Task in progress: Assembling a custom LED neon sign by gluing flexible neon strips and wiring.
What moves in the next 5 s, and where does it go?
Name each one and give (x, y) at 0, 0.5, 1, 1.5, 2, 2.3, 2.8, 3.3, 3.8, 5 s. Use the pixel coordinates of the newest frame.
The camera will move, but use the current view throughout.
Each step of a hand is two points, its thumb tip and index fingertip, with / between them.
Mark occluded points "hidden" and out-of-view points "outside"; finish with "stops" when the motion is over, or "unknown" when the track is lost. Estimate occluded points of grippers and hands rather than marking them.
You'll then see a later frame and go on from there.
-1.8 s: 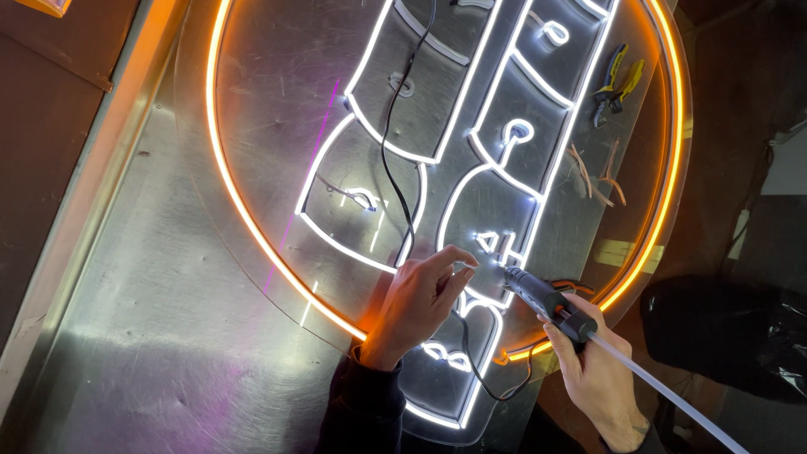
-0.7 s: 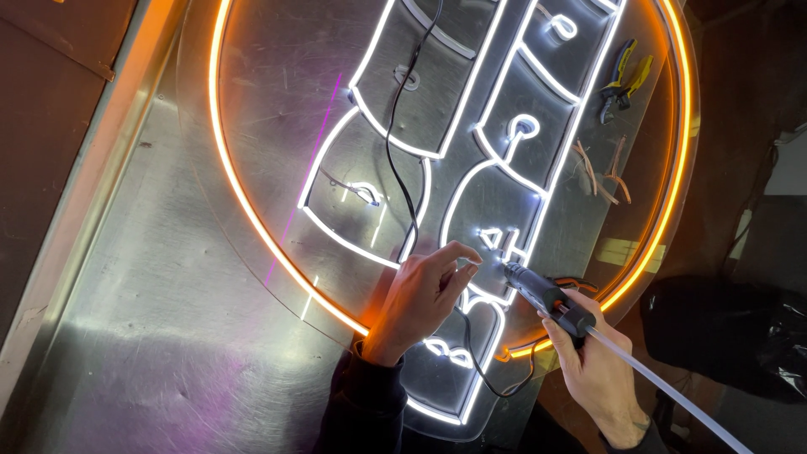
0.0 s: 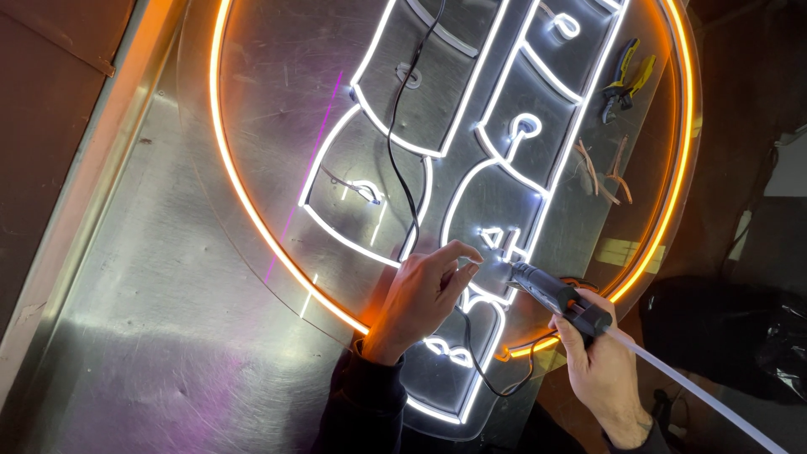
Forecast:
black hot glue gun with glue stick: (562, 299) (562, 298) (565, 299) (564, 298) (566, 298) (569, 300) (563, 299) (564, 297) (558, 298) (582, 311)
left hand: (475, 267)/(478, 260) (474, 267)/(477, 260) (474, 267)/(477, 260) (474, 269)/(478, 261) (474, 268)/(477, 261) (474, 269)/(478, 260) (476, 269)/(479, 261) (475, 269)/(478, 262) (474, 268)/(476, 260) (345, 240)/(367, 233)
right hand: (559, 318)/(573, 294) (563, 320)/(575, 295) (561, 319)/(573, 294) (564, 318)/(573, 294) (564, 319)/(573, 296) (566, 318)/(577, 295) (563, 317)/(574, 294) (561, 315)/(573, 295) (561, 319)/(568, 293) (621, 326)/(576, 315)

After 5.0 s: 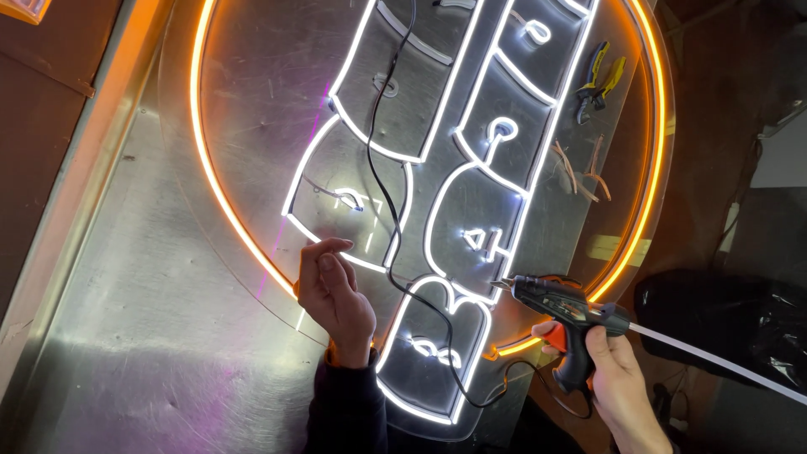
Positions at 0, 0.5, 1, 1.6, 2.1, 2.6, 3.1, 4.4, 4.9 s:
black hot glue gun with glue stick: (565, 309) (527, 286) (518, 268) (521, 267) (518, 269) (519, 270) (525, 269) (521, 261) (522, 259)
left hand: (323, 251)/(345, 243) (343, 251)/(362, 245) (346, 246)/(363, 246) (347, 246)/(367, 246) (347, 247)/(366, 248) (347, 248)/(364, 246) (345, 251)/(363, 247) (351, 263)/(367, 256) (351, 261)/(368, 257)
right hand: (603, 322)/(561, 314) (546, 294)/(534, 284) (524, 277)/(538, 290) (526, 274)/(548, 288) (522, 280)/(527, 287) (522, 281)/(529, 289) (536, 274)/(532, 275) (527, 264)/(552, 278) (535, 265)/(533, 273)

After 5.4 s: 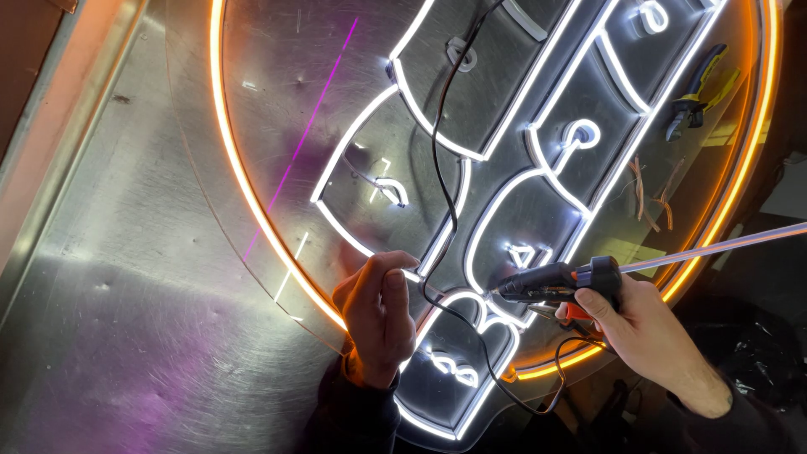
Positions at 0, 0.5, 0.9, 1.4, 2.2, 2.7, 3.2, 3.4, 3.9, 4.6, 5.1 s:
right hand: (578, 293)/(567, 296) (573, 296)/(565, 293) (578, 295)/(565, 294) (581, 295)/(579, 309) (583, 297)/(567, 294) (580, 300)/(567, 300) (583, 304)/(575, 305) (577, 303)/(574, 307) (580, 301)/(568, 306) (581, 306)/(572, 314) (587, 311)/(572, 305)

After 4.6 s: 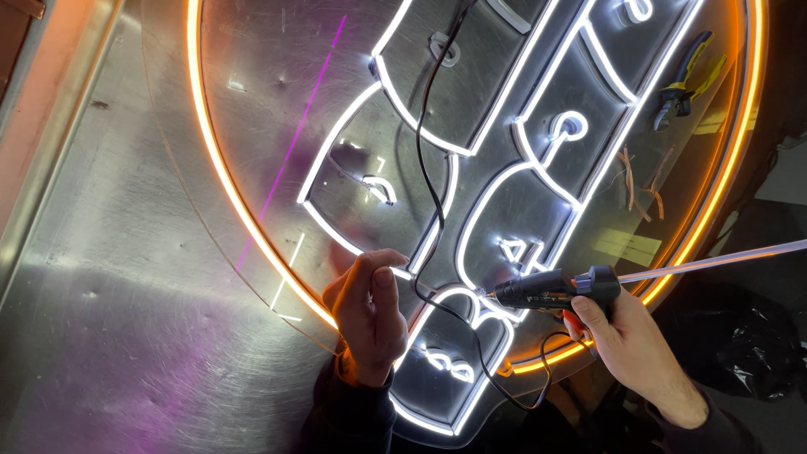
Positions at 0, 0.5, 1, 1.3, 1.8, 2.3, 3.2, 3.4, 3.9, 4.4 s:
black hot glue gun with glue stick: (562, 290) (563, 293) (558, 294) (565, 295) (562, 301) (564, 297) (562, 298) (566, 301) (573, 340) (551, 338)
left hand: (382, 263)/(400, 258) (381, 262)/(400, 259) (381, 261)/(400, 260) (382, 260)/(400, 260) (381, 264)/(399, 261) (384, 264)/(403, 263) (383, 264)/(400, 261) (382, 264)/(400, 261) (481, 371)/(502, 325) (192, 283)/(234, 293)
right hand: (574, 300)/(566, 307) (581, 304)/(565, 299) (568, 310)/(571, 322) (579, 308)/(565, 311) (577, 312)/(566, 303) (581, 309)/(565, 305) (579, 310)/(565, 301) (583, 313)/(566, 311) (619, 328)/(548, 327) (585, 352)/(551, 341)

